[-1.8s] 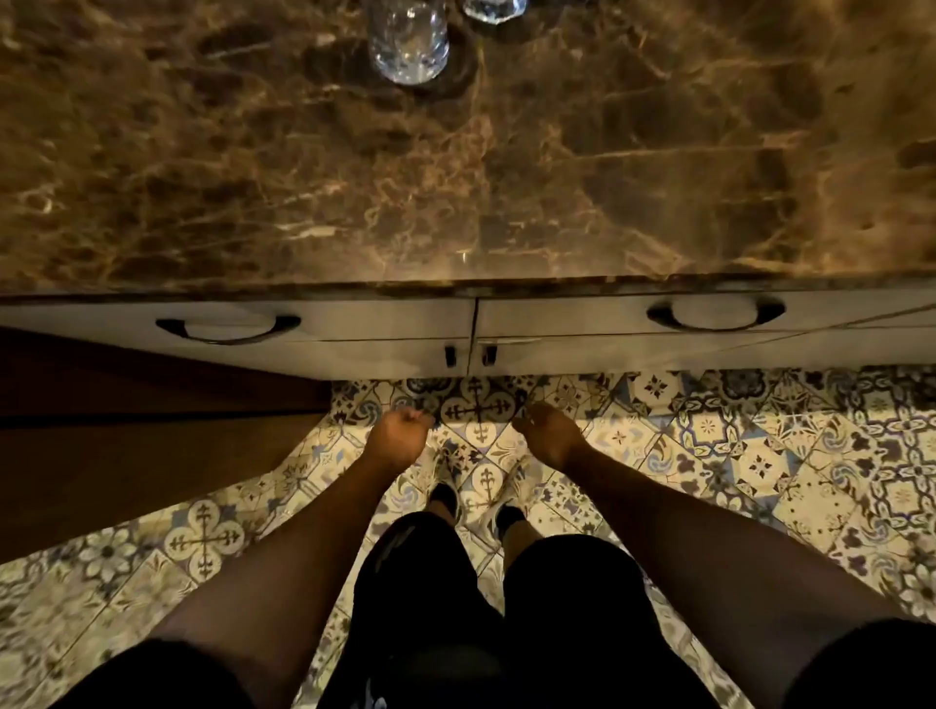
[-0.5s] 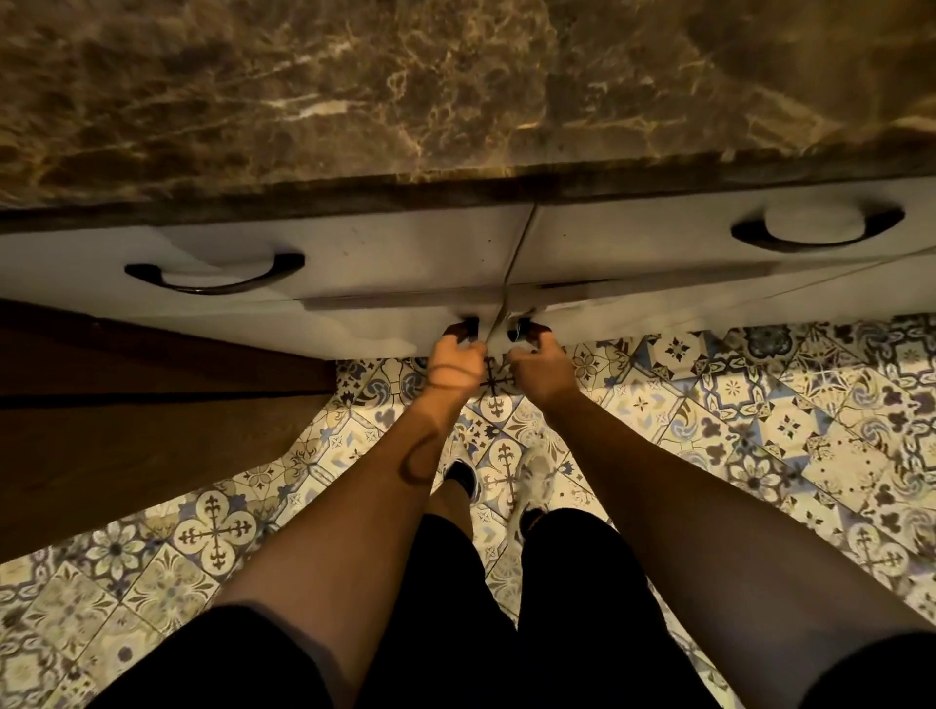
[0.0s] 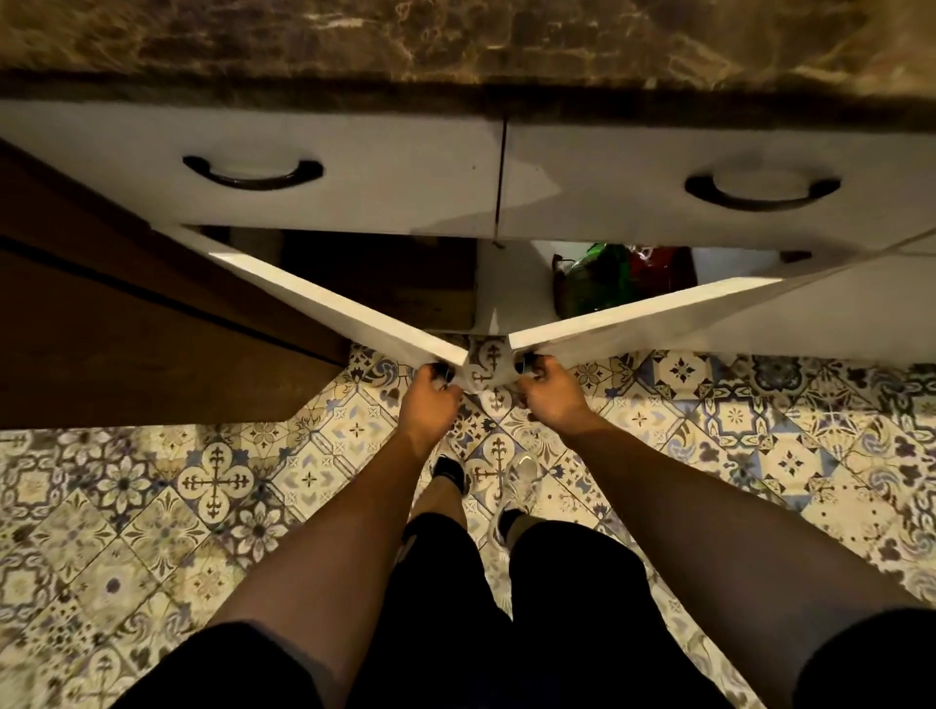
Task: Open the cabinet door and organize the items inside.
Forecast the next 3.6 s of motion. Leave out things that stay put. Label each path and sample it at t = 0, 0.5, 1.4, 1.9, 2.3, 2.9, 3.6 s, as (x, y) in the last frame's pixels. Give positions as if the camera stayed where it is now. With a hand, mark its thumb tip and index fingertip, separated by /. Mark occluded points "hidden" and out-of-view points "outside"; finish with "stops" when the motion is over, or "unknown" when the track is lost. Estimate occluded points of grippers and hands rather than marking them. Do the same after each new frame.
white cabinet door (left-hinged): (336, 319) (294, 350) (258, 414) stops
white cabinet door (right-hinged): (643, 322) (676, 362) (696, 436) (729, 440) (754, 443) (805, 451) (805, 451)
left hand: (459, 387)/(452, 370) (437, 425)/(413, 429) (281, 535)/(271, 543) unknown
right hand: (517, 381)/(523, 364) (517, 436)/(549, 431) (641, 544)/(646, 555) unknown

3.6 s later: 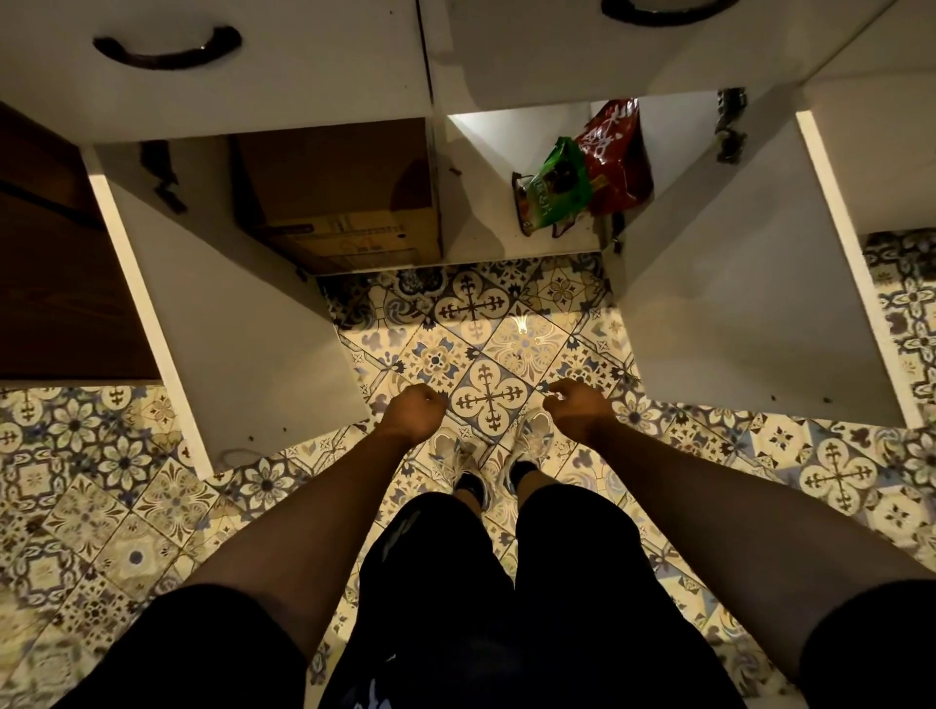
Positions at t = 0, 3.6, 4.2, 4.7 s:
green snack bag: (556, 186) (558, 120) (553, 80) (549, 89)
red snack bag: (616, 158) (632, 117) (628, 75) (617, 80)
left hand: (446, 395)/(441, 407) (553, 161)/(537, 129) (548, 120)/(534, 91) (545, 129)/(525, 98)
right hand: (546, 398)/(551, 389) (572, 158)/(582, 161) (571, 119)/(576, 122) (571, 127)/(581, 126)

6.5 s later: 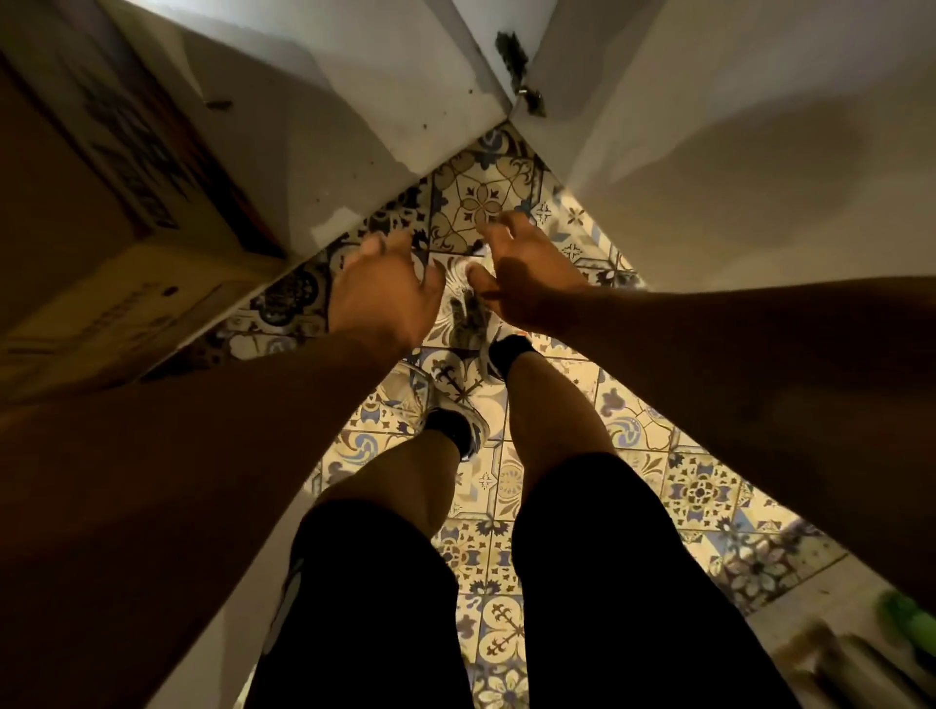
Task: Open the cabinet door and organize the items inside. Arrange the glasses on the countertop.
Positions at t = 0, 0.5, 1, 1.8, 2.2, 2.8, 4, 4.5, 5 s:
left hand: (435, 263)/(404, 236) (360, 407)/(302, 350) unknown
right hand: (467, 271)/(480, 222) (448, 370)/(485, 270) (214, 509)/(319, 148) unknown

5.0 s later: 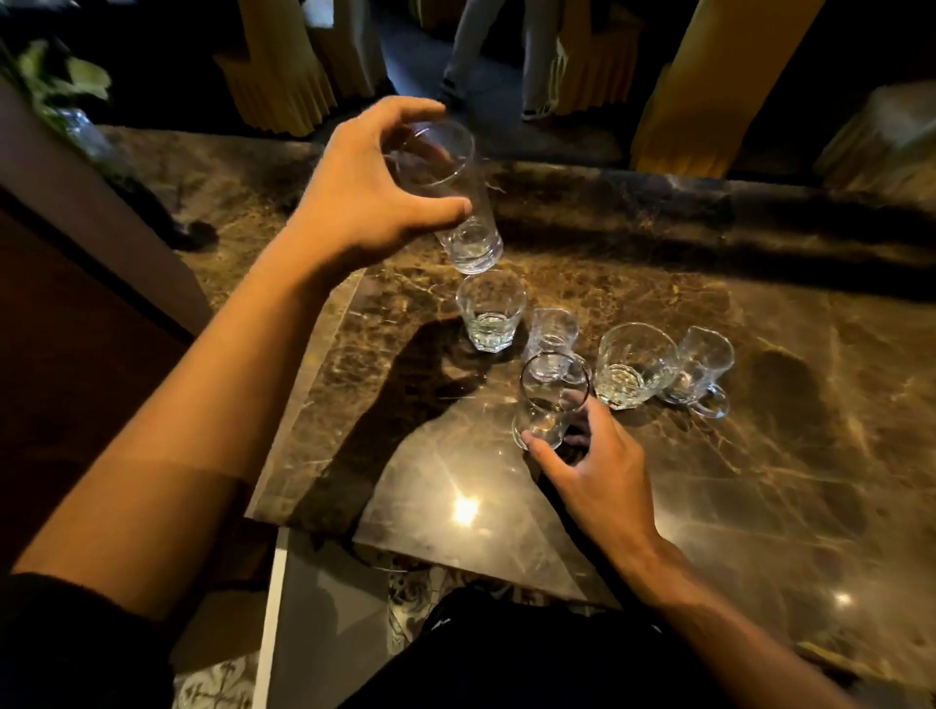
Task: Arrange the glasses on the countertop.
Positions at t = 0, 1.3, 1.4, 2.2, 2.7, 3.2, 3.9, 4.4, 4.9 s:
tall straight glass: (450, 194) (272, 413) (271, 413) (285, 408) stops
tall curved glass: (550, 399) (363, 420) (355, 420) (344, 417) stops
left hand: (463, 213)/(434, 119) (296, 422)/(261, 361) (297, 423)/(260, 360) (311, 450)/(283, 405) (313, 452)/(284, 404) (370, 506)/(366, 513) (519, 416)/(513, 391) (551, 375)/(518, 329) (570, 369)/(534, 321)
right hand: (522, 436)/(556, 399) (356, 461)/(373, 412) (351, 460)/(363, 411) (353, 463)/(356, 416) (353, 464)/(358, 413) (444, 473)/(440, 431) (649, 449)/(658, 425) (681, 416)/(736, 376) (676, 395)/(716, 348)

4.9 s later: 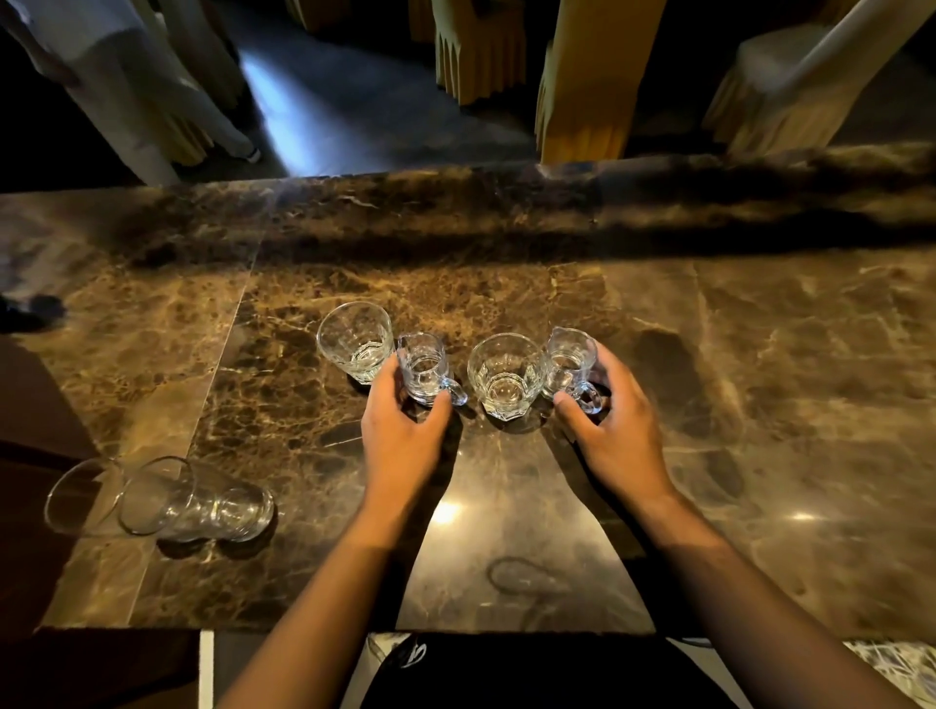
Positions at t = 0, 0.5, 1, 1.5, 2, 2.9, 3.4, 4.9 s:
small glass mug with handle: (424, 367) (425, 384) (397, 453) (351, 490) (345, 493) (329, 499) (276, 516) (265, 524)
small glass mug with handle: (567, 365) (577, 384) (528, 451) (430, 474) (413, 481) (391, 491) (341, 515) (333, 522)
left hand: (448, 392)/(405, 348) (445, 411)/(412, 369) (422, 485)/(387, 434) (374, 521)/(334, 476) (344, 569)/(312, 493) (360, 524)/(308, 495) (310, 543)/(261, 524) (376, 603)/(373, 600)
right hand: (556, 397)/(587, 342) (566, 415)/(597, 371) (513, 482)/(544, 431) (418, 512)/(440, 455) (457, 553)/(439, 456) (405, 525)/(389, 470) (355, 551)/(340, 493) (453, 503)/(441, 487)

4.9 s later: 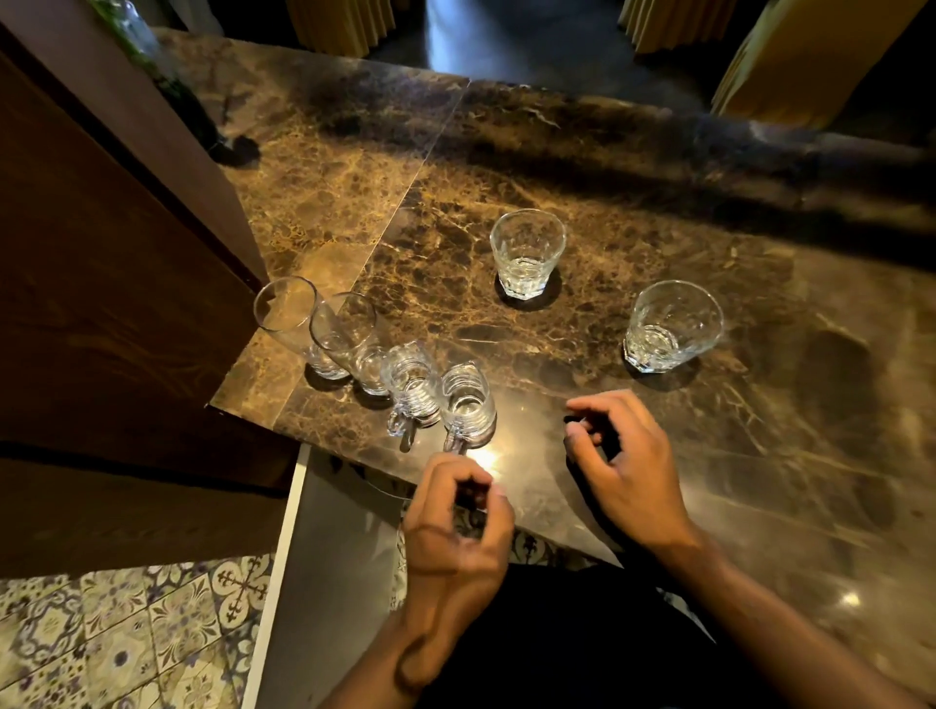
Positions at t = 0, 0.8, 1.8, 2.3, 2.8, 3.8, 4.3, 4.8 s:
faceted glass tumbler: (526, 254) (526, 254) (565, 321) (562, 420) (555, 438) (541, 430) (535, 429) (530, 425)
faceted glass tumbler: (670, 327) (672, 328) (687, 360) (672, 436) (661, 460) (635, 465) (627, 465) (620, 461)
left hand: (500, 480)/(497, 477) (572, 284)/(484, 270) (604, 342)/(529, 310) (597, 452)/(528, 395) (576, 484)/(511, 414) (564, 468)/(498, 429) (559, 465)/(496, 429) (551, 467)/(494, 433)
right hand: (577, 426)/(572, 408) (630, 374)/(715, 312) (655, 397)/(714, 340) (635, 473)/(706, 413) (625, 495)/(692, 438) (604, 508)/(660, 438) (597, 507)/(655, 436) (592, 502)/(649, 433)

